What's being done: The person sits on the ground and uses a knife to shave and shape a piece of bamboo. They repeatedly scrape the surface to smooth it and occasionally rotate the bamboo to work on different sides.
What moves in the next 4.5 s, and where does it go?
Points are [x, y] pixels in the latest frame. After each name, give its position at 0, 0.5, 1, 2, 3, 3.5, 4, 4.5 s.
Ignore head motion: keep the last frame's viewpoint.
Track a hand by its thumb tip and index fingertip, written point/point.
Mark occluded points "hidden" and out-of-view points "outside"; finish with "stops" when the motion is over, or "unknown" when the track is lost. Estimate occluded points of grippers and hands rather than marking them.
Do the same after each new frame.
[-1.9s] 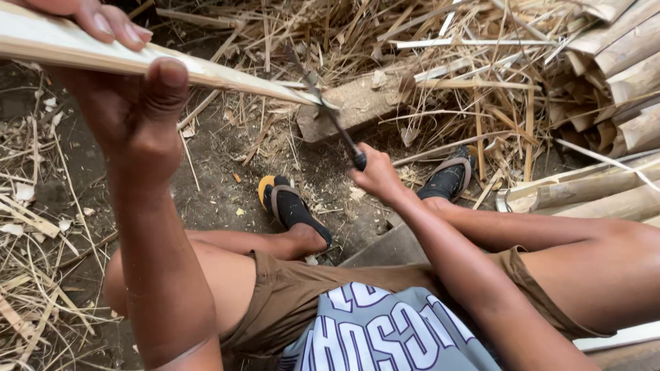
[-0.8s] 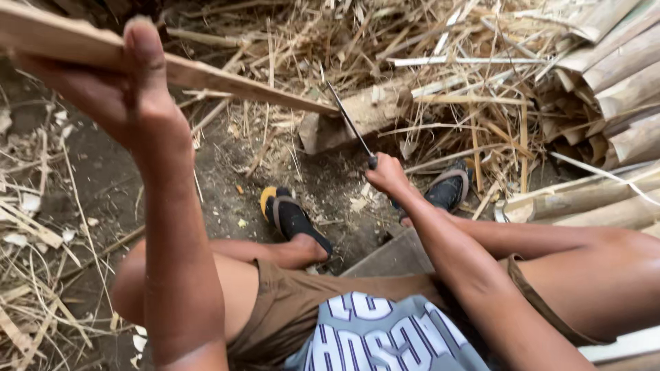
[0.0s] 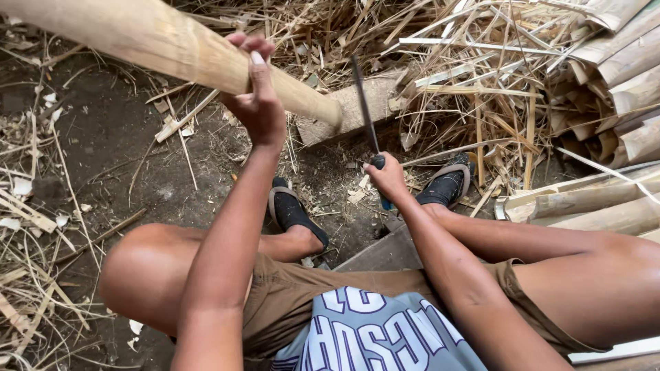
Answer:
long knife with black and blue handle: [371, 134] [351, 106] [342, 97] [344, 104] [327, 98] stops
split bamboo slat: [206, 60] [211, 113] [215, 111] [220, 115] [177, 101] [240, 92] [625, 64] outside
left hand: [257, 53]/[234, 33] [253, 86]/[238, 78] [258, 82]/[237, 70] [265, 81]/[252, 71] [223, 93]/[226, 93] [299, 92]/[303, 85] [453, 147]/[448, 126] [592, 141]/[588, 123]
right hand: [368, 166]/[376, 163] [352, 146]/[362, 137] [349, 140]/[354, 137] [353, 136]/[357, 133] [324, 171]/[326, 119] [333, 201]/[341, 172] [442, 139]/[461, 149] [628, 133]/[633, 150]

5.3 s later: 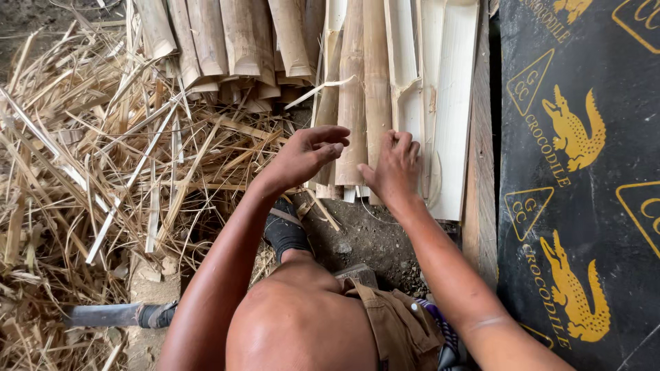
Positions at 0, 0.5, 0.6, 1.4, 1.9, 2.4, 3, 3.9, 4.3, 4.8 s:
long knife with black and blue handle: [124, 315] [124, 315] [124, 315] [195, 308] [178, 290] outside outside outside outside [202, 340]
split bamboo slat: [377, 88] [330, 131] [288, 179] outside outside outside outside outside outside outside
left hand: [338, 146]/[347, 129] [279, 113]/[272, 100] [196, 127]/[225, 98] outside outside outside outside outside outside outside
right hand: [371, 167]/[390, 137] [372, 196]/[370, 173] [365, 220]/[360, 196] [221, 313]/[220, 300] [222, 295]/[216, 281] outside outside outside outside [254, 338]/[247, 322]

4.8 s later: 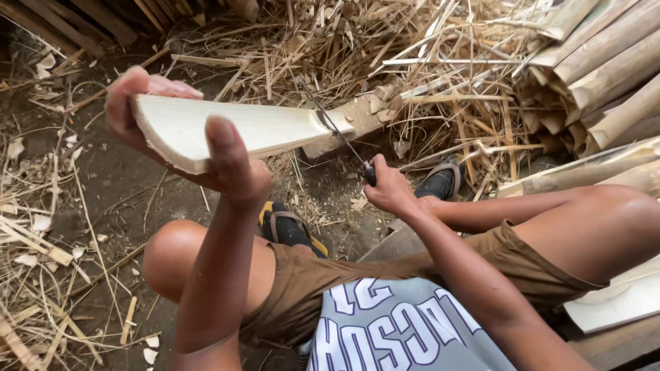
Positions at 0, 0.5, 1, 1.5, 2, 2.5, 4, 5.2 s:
long knife with black and blue handle: [344, 140] [316, 137] [247, 155] [322, 124] [320, 134] [265, 122] [308, 139] [292, 164]
split bamboo slat: [247, 130] [283, 161] [297, 150] [281, 142] [268, 133] [249, 132] [322, 186] [298, 170]
left hand: [222, 115]/[145, 89] [277, 169]/[221, 153] [273, 166]/[223, 156] [264, 141]/[216, 130] [234, 126]/[170, 110] [221, 141]/[145, 117] [322, 221]/[273, 227] [289, 202]/[230, 204]
right hand: [368, 181]/[376, 169] [354, 212]/[365, 194] [353, 203]/[359, 186] [355, 177]/[362, 160] [347, 175]/[353, 156] [343, 179]/[346, 162] [355, 212]/[360, 188] [343, 207]/[347, 183]

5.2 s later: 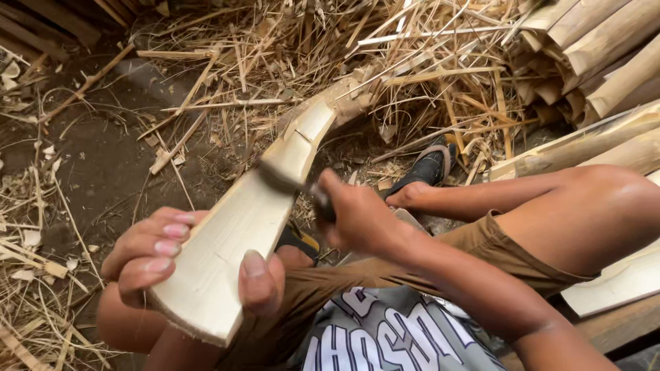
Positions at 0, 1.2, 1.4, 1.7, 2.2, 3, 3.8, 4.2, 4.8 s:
long knife with black and blue handle: [270, 170] [329, 123] [348, 113] [358, 123] [307, 159] [292, 156] [289, 126] [363, 131] [226, 125]
split bamboo slat: [253, 211] [214, 163] [193, 170] [147, 136] [213, 185] [208, 177] [188, 158] [174, 151] [175, 144]
left hand: [243, 252]/[170, 265] [178, 203]/[84, 185] [155, 196]/[77, 177] [41, 166]/[29, 108] [156, 220]/[195, 198] [141, 212]/[176, 195] [99, 198]/[110, 166] [75, 188]/[87, 150] [97, 181]/[108, 137]
right hand: [329, 213]/[331, 188] [358, 153]/[363, 139] [361, 147]/[369, 133] [370, 154]/[377, 145] [343, 204]/[350, 189] [348, 213]/[343, 196] [355, 171]/[351, 156] [373, 154]/[380, 150] [312, 192]/[312, 173]

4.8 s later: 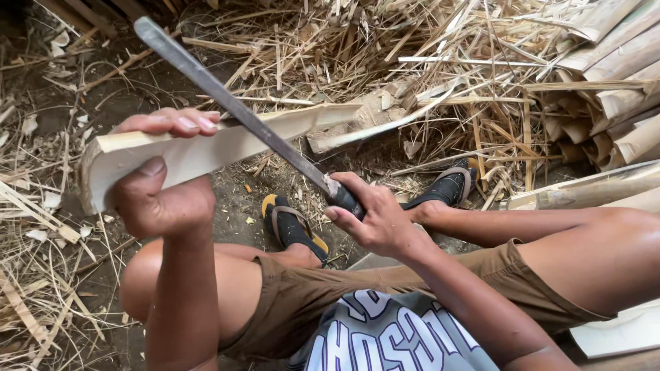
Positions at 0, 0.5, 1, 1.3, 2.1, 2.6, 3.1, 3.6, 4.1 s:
long knife with black and blue handle: [263, 132] [339, 134] [305, 142] [362, 139] [300, 141] [335, 167] [370, 140] [339, 141] [264, 152]
split bamboo slat: [222, 144] [207, 149] [198, 153] [188, 146] [195, 119] [200, 105] [194, 99] [192, 127] [192, 136]
left hand: [149, 171]/[165, 131] [112, 171]/[129, 136] [94, 174]/[99, 137] [83, 166]/[81, 133] [231, 119]/[125, 86] [197, 117]/[101, 68] [179, 115]/[101, 70] [193, 128]/[114, 109] [194, 128]/[104, 112]
right hand: [336, 204]/[336, 186] [352, 173]/[356, 174] [335, 189]/[337, 183] [362, 159]/[368, 164] [351, 210]/[348, 204] [352, 190]/[353, 191] [376, 163]/[380, 170] [363, 183]/[364, 187] [329, 202]/[327, 194]

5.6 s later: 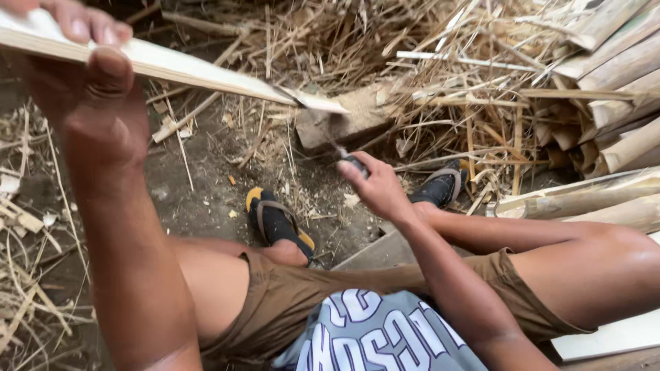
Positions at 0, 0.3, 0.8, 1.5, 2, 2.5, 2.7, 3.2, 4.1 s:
long knife with black and blue handle: [330, 139] [318, 131] [335, 123] [320, 133] [272, 111] [318, 120] [373, 125] [357, 139] [372, 68]
split bamboo slat: [175, 67] [174, 73] [169, 69] [170, 61] [188, 50] [181, 53] [166, 55] [212, 68] [203, 93]
left hand: [96, 46]/[41, 16] [112, 65]/[53, 21] [96, 53]/[34, 3] [116, 42]/[76, 26] [121, 18]/outside [103, 20]/outside [111, 25]/outside [240, 57]/[205, 39] [239, 78]/[224, 63]
right hand: [348, 168]/[349, 171] [331, 168]/[335, 177] [349, 155]/[355, 161] [337, 162]/[340, 152] [324, 178]/[326, 168] [345, 162]/[349, 159] [375, 149]/[380, 161] [356, 172]/[365, 165] [354, 107]/[362, 107]

